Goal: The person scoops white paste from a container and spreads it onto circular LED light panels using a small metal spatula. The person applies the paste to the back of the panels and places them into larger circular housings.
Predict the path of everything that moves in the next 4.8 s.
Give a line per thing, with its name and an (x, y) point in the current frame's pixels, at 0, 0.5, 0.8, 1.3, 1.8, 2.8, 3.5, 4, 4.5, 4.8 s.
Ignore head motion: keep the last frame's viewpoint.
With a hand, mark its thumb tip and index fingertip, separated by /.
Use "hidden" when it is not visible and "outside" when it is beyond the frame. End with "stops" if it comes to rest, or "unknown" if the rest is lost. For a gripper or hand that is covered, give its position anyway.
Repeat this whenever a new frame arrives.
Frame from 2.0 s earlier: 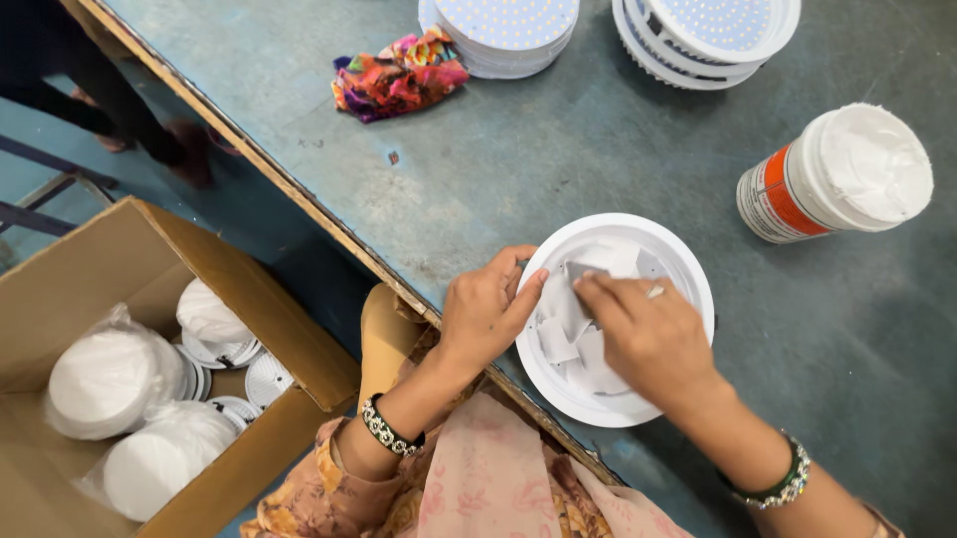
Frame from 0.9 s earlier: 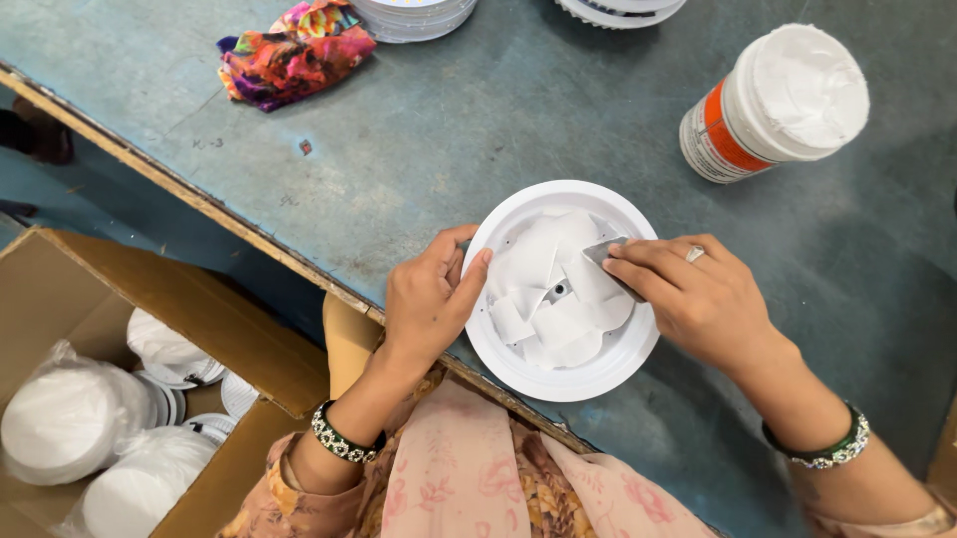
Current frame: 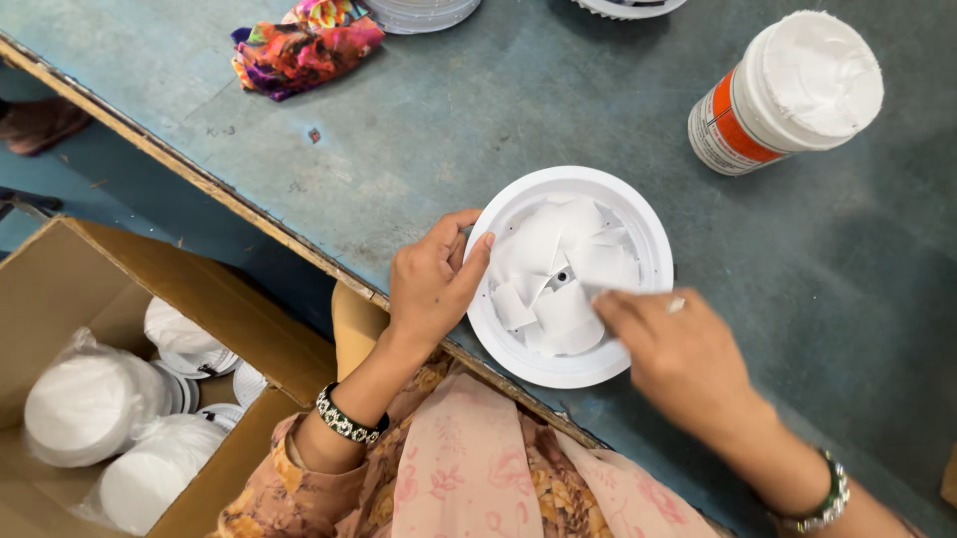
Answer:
small metal spatula: (601, 299) (558, 300) (546, 340) (712, 309) (694, 312) (711, 299) (726, 279) (708, 242) (640, 253) (632, 253)
round LED panel with silver back: outside outside outside outside outside (430, 141) (540, 229) (558, 235) (524, 239) (516, 251)
left hand: (488, 239)/(481, 217) (488, 240)/(480, 220) (488, 240)/(479, 220) (502, 238)/(493, 218) (471, 67)/outside (321, 148)/(381, 115) (442, 231)/(504, 213) (471, 259)/(535, 231) (449, 286)/(473, 238) (430, 294)/(455, 224)
right hand: (631, 329)/(600, 299) (575, 321)/(561, 292) (577, 366)/(546, 327) (718, 317)/(710, 302) (702, 320)/(693, 299) (724, 304)/(712, 288) (743, 294)/(734, 268) (742, 242)/(764, 269) (681, 255)/(666, 229) (670, 254)/(650, 229)

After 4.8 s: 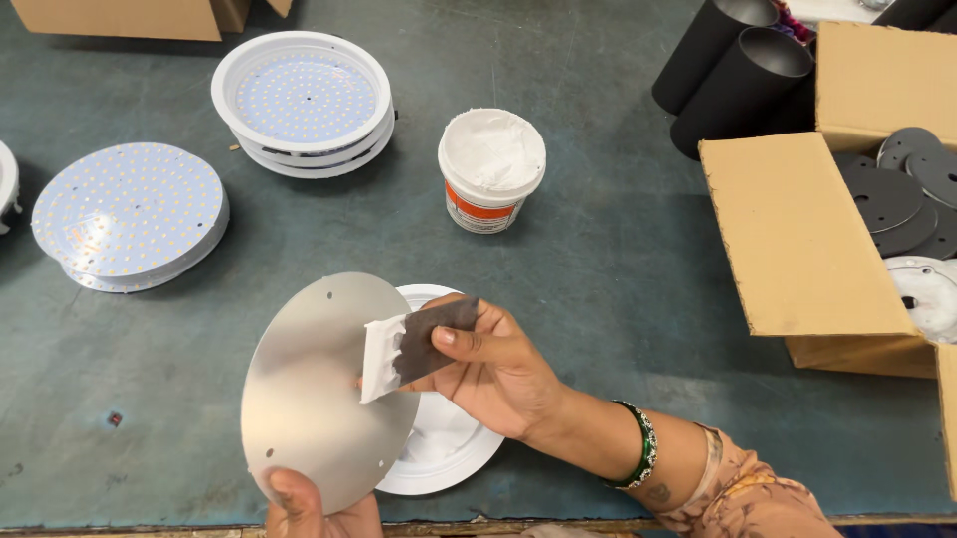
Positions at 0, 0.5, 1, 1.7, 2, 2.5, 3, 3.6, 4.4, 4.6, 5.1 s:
small metal spatula: (417, 344) (430, 334) (527, 289) (596, 299) (574, 311) (590, 332) (589, 332) (587, 331) (626, 372) (531, 359) (399, 374)
round LED panel with silver back: (330, 392) (342, 381) (388, 360) (525, 273) (516, 276) (536, 298) (542, 299) (532, 290) (469, 379) (389, 413) (279, 447)
stack of white housings with LED panels: (304, 103) (304, 103) (304, 103) (304, 103) (304, 103) (324, 94) outside outside outside outside hidden
left hand: (270, 472)/(294, 382) (293, 456)/(332, 389) (293, 378)/(355, 335) (408, 268)/(458, 259) (373, 254)/(409, 245) (253, 106)/(234, 123) (452, 24)/(429, 11) (418, 69)/(426, 89) (404, 385)/(403, 378) (328, 437)/(319, 405) (293, 443)/(182, 429)
right hand: (444, 329)/(422, 318) (455, 320)/(434, 309) (549, 295)/(532, 278) (611, 296)/(599, 286) (586, 303)/(570, 296) (604, 322)/(591, 318) (588, 310)/(575, 308) (604, 318)/(588, 317) (640, 356)/(627, 351) (545, 339)/(526, 330) (413, 361)/(397, 354)

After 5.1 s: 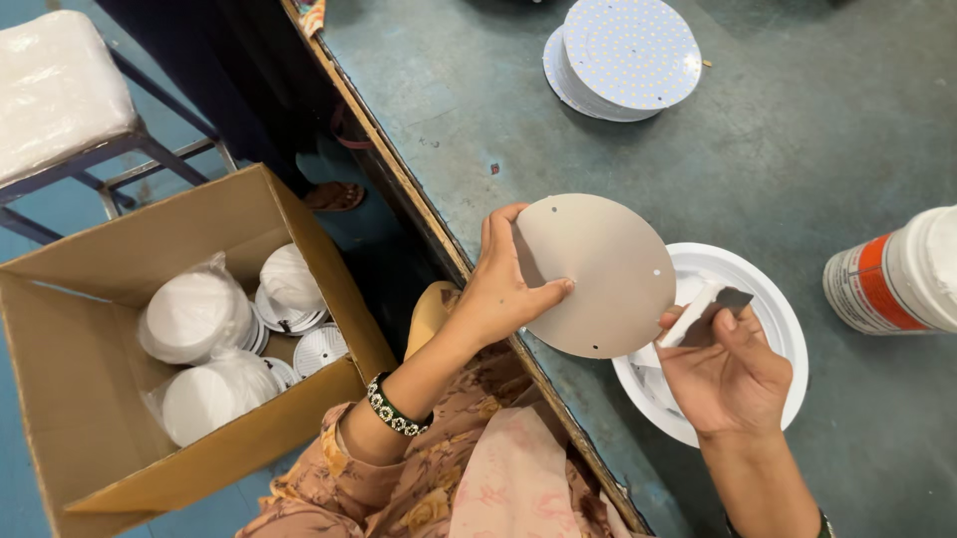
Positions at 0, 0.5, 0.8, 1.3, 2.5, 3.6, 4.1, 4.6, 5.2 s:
small metal spatula: (704, 317) (694, 331) (691, 327) (698, 312) (823, 306) (839, 296) (667, 315) (665, 340) (687, 339)
round LED panel with silver back: (592, 275) (591, 278) (591, 274) (586, 272) (512, 290) (550, 271) (560, 362) (582, 401) (587, 392)
left hand: (571, 284)/(524, 207) (570, 285)/(518, 213) (570, 283)/(516, 211) (564, 283)/(516, 207) (488, 340)/(504, 286) (502, 296)/(510, 265) (507, 319)/(532, 307) (537, 381)/(549, 362) (545, 387)/(552, 347)
right hand: (728, 319)/(722, 303) (714, 331)/(705, 310) (710, 329)/(704, 300) (716, 317)/(711, 288) (839, 311)/(833, 320) (847, 322)/(847, 325) (688, 315)/(677, 294) (683, 340)/(678, 323) (707, 342)/(702, 332)

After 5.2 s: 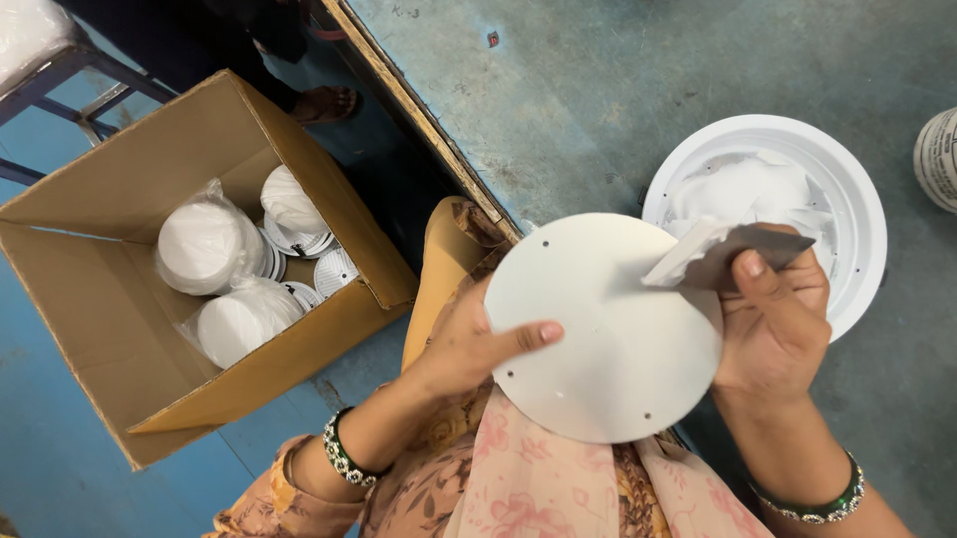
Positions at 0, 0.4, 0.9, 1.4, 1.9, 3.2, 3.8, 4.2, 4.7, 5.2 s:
small metal spatula: (725, 257) (824, 230) (793, 252) (654, 244) (575, 191) (587, 190) (590, 188) (583, 190) stops
round LED panel with silver back: (604, 327) (498, 197) (506, 204) (502, 202) (494, 197) (507, 188) (508, 190) (510, 186) (505, 188) (496, 210)
left hand: (554, 328)/(562, 278) (470, 206)/(427, 176) (486, 232)/(469, 182) (491, 236)/(481, 199) (488, 229)/(479, 205) (498, 218)/(485, 199) (494, 203)/(482, 172) (496, 201)/(478, 166) (494, 194)/(477, 167) (458, 208)/(456, 183)
right hand: (752, 259)/(744, 248) (844, 252)/(850, 227) (819, 265)/(807, 226) (678, 245)/(683, 232) (592, 187)/(590, 168) (601, 191)/(603, 173) (603, 187)/(604, 170) (598, 187)/(599, 172) (585, 182)/(592, 170) (593, 188)/(597, 173)

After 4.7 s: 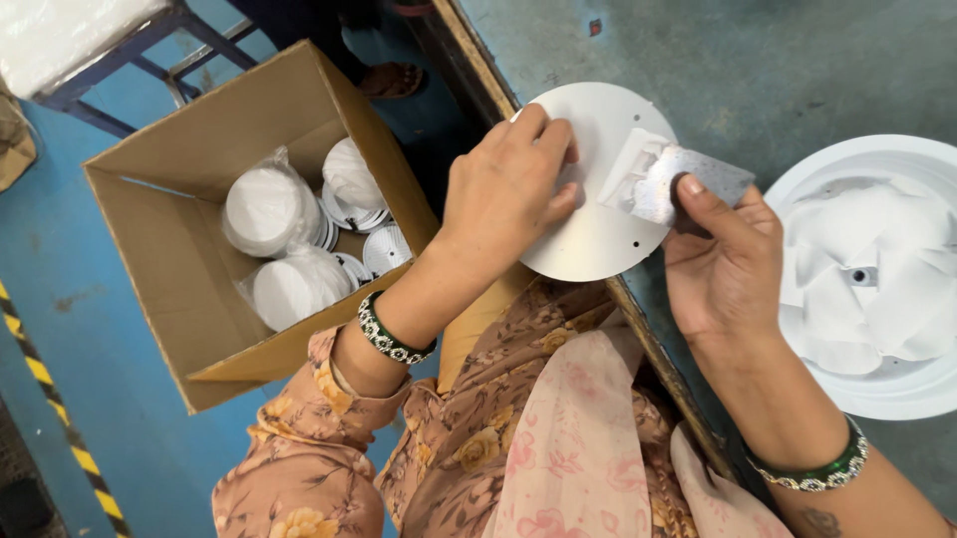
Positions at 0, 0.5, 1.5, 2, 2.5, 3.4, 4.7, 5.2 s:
small metal spatula: (674, 182) (680, 185) (771, 183) (786, 183) (806, 171) outside (939, 360) (939, 360)
round LED panel with silver back: (591, 181) (575, 204) (598, 215) (690, 224) (675, 209) (657, 190) (610, 135) (650, 39)
left hand: (574, 185)/(561, 154) (532, 197)/(527, 169) (513, 230)/(512, 206) unknown
right hand: (691, 182)/(700, 169) (698, 190)/(705, 172) (815, 195)/(805, 168) (824, 195)/(810, 174) (874, 181)/(838, 161) outside unknown

